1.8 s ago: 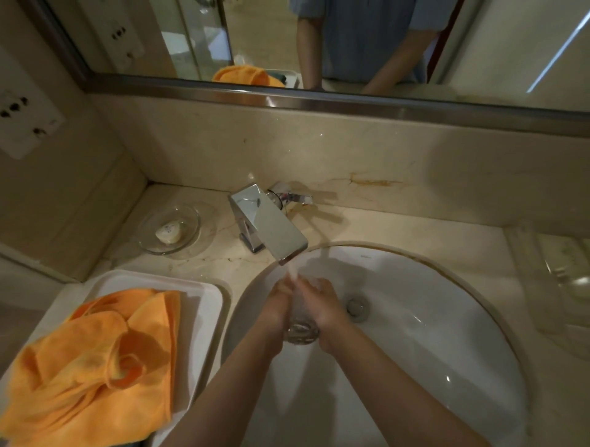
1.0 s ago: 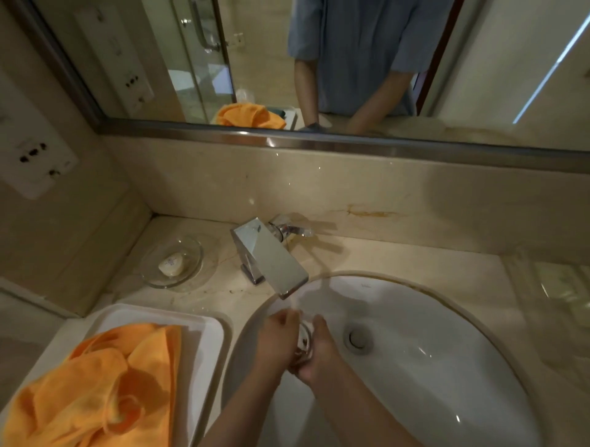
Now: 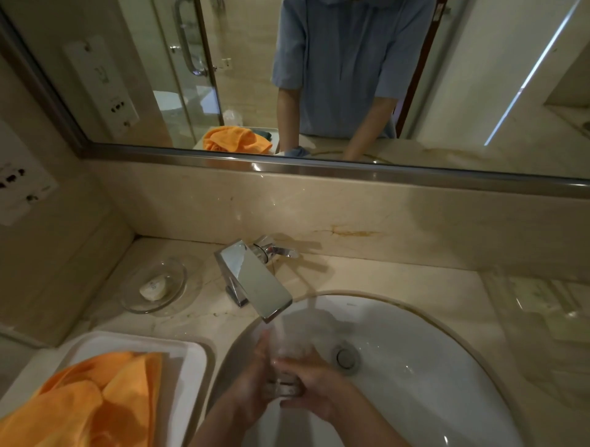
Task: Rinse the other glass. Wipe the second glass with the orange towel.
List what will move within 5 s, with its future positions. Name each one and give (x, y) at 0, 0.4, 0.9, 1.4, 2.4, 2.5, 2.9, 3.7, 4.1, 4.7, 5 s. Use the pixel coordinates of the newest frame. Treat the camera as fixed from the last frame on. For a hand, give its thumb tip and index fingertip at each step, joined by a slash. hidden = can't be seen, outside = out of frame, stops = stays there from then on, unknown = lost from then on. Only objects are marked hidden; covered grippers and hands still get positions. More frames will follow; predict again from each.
clear drinking glass: (287, 371) (283, 358) (291, 360) (285, 356) (297, 372) (296, 375) (291, 382) (318, 398) (366, 441) (219, 421) outside
orange towel: (92, 406) (92, 406) (92, 406) (92, 406) (92, 406) (92, 406) (92, 406) (92, 406) (92, 406) (92, 406) (110, 422)
left hand: (267, 329)/(305, 351) (277, 362)/(292, 369) (283, 361)/(289, 341) (304, 367)/(305, 335) (282, 345)/(315, 359) (281, 349)/(313, 361) (274, 354)/(305, 359) outside/(242, 414) outside/(236, 444) outside/(37, 430) (17, 444)/(11, 396)
right hand: (269, 366)/(278, 352) (262, 385)/(282, 336) (290, 359)/(280, 355) (287, 352)/(279, 375) (298, 261)/(287, 249) (298, 266)/(287, 255) (285, 324)/(298, 322) (347, 443)/(313, 380) outside outside/(205, 385) outside/(133, 413)

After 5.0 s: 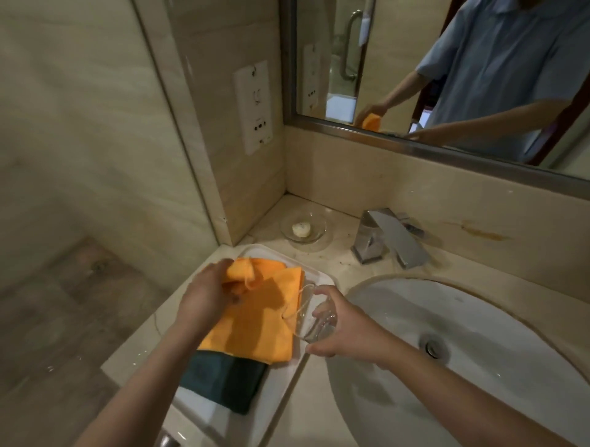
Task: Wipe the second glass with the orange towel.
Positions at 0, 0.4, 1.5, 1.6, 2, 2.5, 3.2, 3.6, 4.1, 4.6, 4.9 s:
clear drinking glass: (310, 313) (283, 310) (286, 298) (283, 297) (279, 291) (283, 277) (284, 274) (280, 272) (282, 258) (286, 272) (283, 261)
orange towel: (254, 309) (251, 319) (259, 315) (259, 314) (260, 318) (261, 315) (264, 315) (263, 313) (265, 311) stops
left hand: (233, 282)/(231, 255) (259, 308)/(291, 278) (260, 293)/(280, 267) (265, 291)/(277, 265) (281, 288)/(277, 287) (276, 273)/(278, 281) (281, 267)/(284, 276) (276, 269)/(278, 276) (277, 263)/(278, 269) (282, 256)/(287, 265) (280, 248)/(278, 269)
right hand: (304, 350)/(305, 290) (271, 339)/(283, 274) (275, 327)/(285, 268) (275, 329)/(283, 267) (281, 321)/(280, 262) (269, 301)/(282, 250) (278, 261)/(282, 264) (283, 249)/(289, 252) (268, 278)/(289, 236) (290, 249)/(274, 284) (268, 297)/(289, 230)

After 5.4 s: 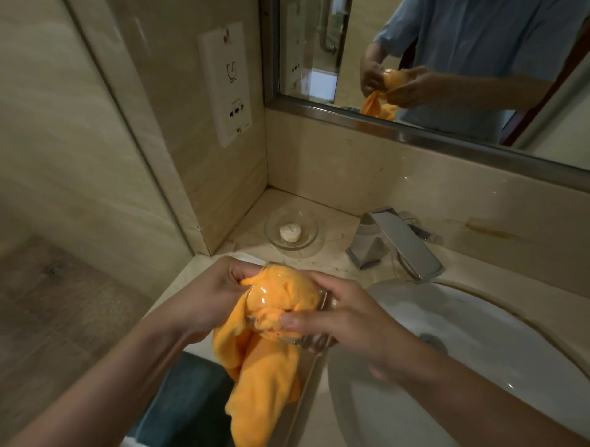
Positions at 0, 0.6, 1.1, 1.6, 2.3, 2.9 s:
clear drinking glass: (286, 303) (290, 298) (289, 293) (289, 301) (296, 321) (286, 343)
orange towel: (263, 348) (271, 345) (274, 341) (271, 345) (271, 353) (265, 340)
left hand: (285, 301)/(289, 305) (278, 288)/(283, 299) (285, 289)/(290, 288) (283, 292)/(276, 297) (289, 298)/(294, 304) (278, 313)/(269, 316)
right hand: (276, 324)/(272, 279) (280, 308)/(295, 260) (286, 287)/(286, 283) (278, 302)/(297, 264) (286, 306)/(271, 290) (321, 317)/(244, 335)

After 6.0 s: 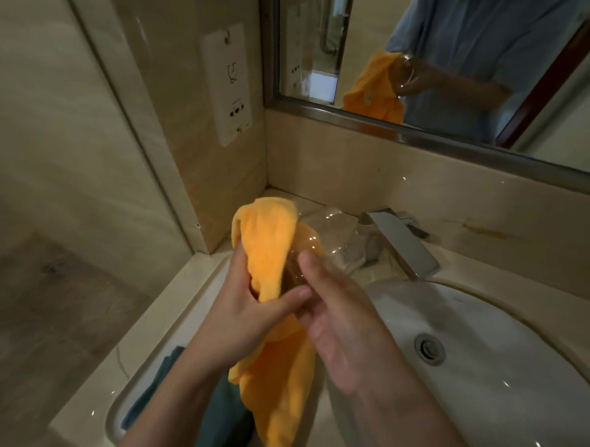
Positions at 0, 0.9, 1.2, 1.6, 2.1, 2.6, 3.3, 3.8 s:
clear drinking glass: (318, 247) (325, 294) (310, 275) (321, 274) (321, 295) (322, 260) (316, 265) (309, 268)
orange towel: (272, 318) (283, 283) (275, 322) (281, 327) (287, 295) (282, 322) (280, 312) (277, 329)
left hand: (298, 343)/(290, 234) (314, 343)/(319, 248) (289, 324)/(299, 237) (307, 322)/(317, 235) (322, 337)/(326, 266) (291, 251)/(292, 223) (331, 335)/(336, 251) (281, 256)/(308, 250)
right hand: (306, 260)/(277, 246) (323, 290)/(300, 300) (303, 329)/(301, 259) (298, 334)/(324, 225) (329, 298)/(307, 269) (289, 284)/(330, 238) (282, 307)/(311, 237) (272, 309)/(315, 236)

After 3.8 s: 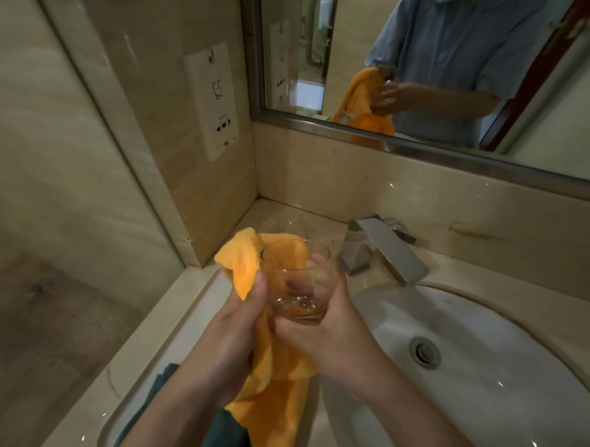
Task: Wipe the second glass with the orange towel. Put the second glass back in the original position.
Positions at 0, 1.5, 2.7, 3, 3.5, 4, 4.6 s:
clear drinking glass: (297, 279) (302, 291) (399, 334) outside outside outside hidden
orange towel: (269, 341) (261, 336) (262, 360) stops
left hand: (267, 269)/(296, 261) (263, 230)/(259, 242) (391, 423)/(312, 248) outside/(578, 330) outside unknown
right hand: (261, 322)/(302, 247) (288, 298)/(302, 259) (439, 314)/(352, 339) outside/(498, 386) outside outside unknown

